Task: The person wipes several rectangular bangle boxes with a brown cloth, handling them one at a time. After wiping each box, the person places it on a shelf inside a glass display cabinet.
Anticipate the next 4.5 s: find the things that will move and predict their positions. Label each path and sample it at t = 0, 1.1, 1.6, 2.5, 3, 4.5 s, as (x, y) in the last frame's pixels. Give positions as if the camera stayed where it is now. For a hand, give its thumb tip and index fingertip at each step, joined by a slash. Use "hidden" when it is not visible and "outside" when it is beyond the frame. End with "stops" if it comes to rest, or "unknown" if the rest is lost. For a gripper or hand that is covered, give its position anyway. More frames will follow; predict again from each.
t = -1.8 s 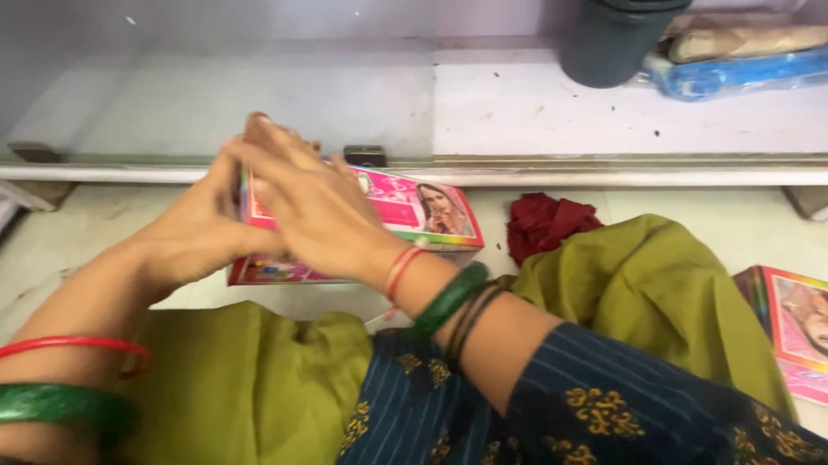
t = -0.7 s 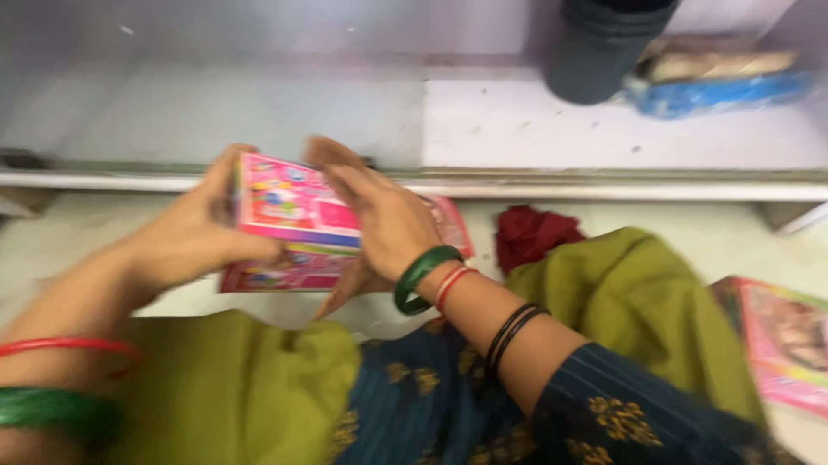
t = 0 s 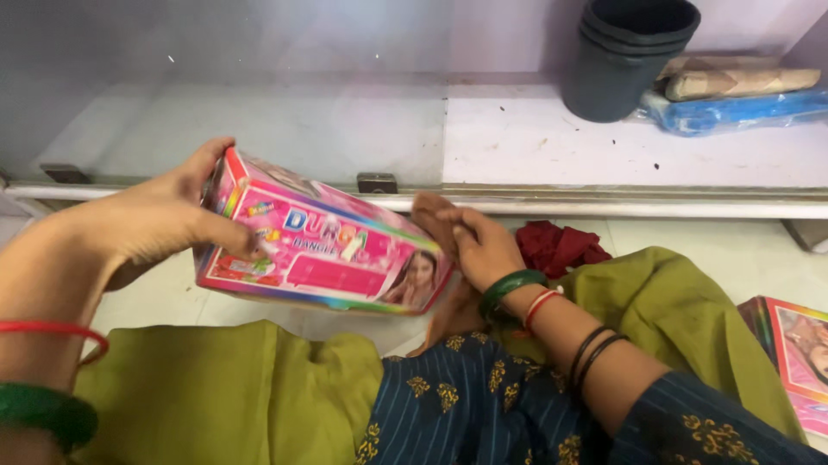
pink Durga bangle box: (323, 239) (339, 222) (298, 263) (312, 273) (287, 308) (217, 302)
brown cloth: (446, 265) (199, 94) (414, 244) (145, 120) (317, 233) (227, 211)
left hand: (248, 252)/(225, 151) (273, 228)/(269, 172) (239, 197)/(235, 185) (262, 273)/(218, 169) (204, 372)/(167, 196) (166, 351)/(115, 189)
right hand: (458, 223)/(444, 209) (242, 162)/(212, 115) (425, 261)/(414, 249) (197, 125)/(141, 98) (351, 252)/(332, 234) (271, 255)/(250, 215)

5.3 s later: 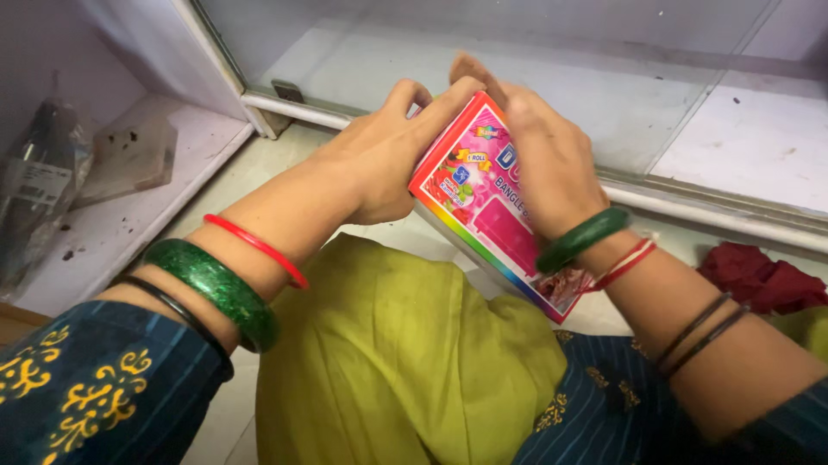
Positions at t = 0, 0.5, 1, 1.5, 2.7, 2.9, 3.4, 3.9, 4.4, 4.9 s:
pink Durga bangle box: (498, 207) (509, 202) (548, 126) hidden hidden hidden hidden hidden hidden hidden
brown cloth: (476, 75) (588, 283) (686, 273) outside hidden hidden hidden hidden hidden hidden
left hand: (421, 183)/(477, 76) (428, 185)/(482, 72) (492, 77)/outside unknown
right hand: (521, 107)/(495, 96) (600, 208)/(581, 219) (719, 178)/(635, 196) unknown

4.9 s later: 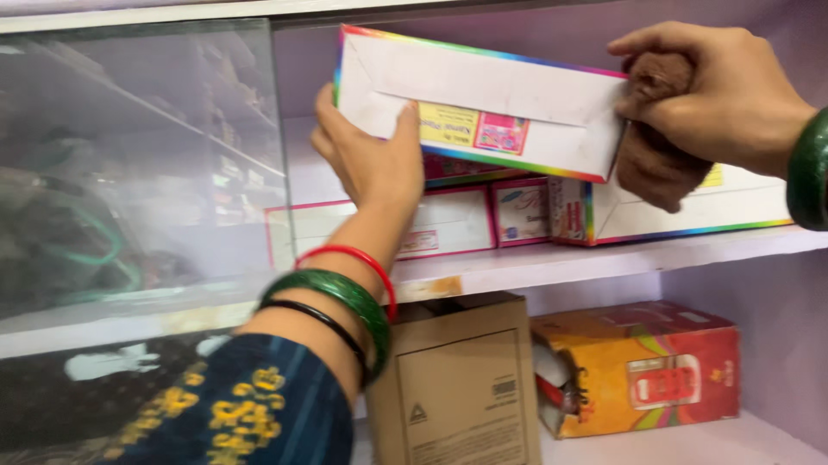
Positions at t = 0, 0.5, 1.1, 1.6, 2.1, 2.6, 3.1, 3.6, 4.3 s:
pink Durga bangle box: (479, 106) (538, 77) (699, 110) (668, 119) (670, 116) (675, 117) (672, 107) (678, 117) (668, 122)
brown cloth: (660, 136) (697, 102) (803, 226) (763, 199) (771, 185) (792, 189) (808, 170) (777, 216) (777, 212)
left hand: (411, 114)/(328, 90) (482, 112)/(399, 113) (630, 180)/(575, 128) (613, 177)/(561, 128) (614, 182)/(594, 106) (627, 152)/(585, 91) (621, 132)/(612, 76) (622, 171)/(600, 130) (623, 230)/(614, 164)
right hand: (630, 112)/(620, 60) (694, 56)/(695, 21) (774, 188)/(778, 119) (716, 212)/(762, 140) (751, 199)/(787, 101) (754, 163)/(797, 110) (744, 128)/(795, 58) (741, 190)/(773, 116) (757, 198)/(767, 131)

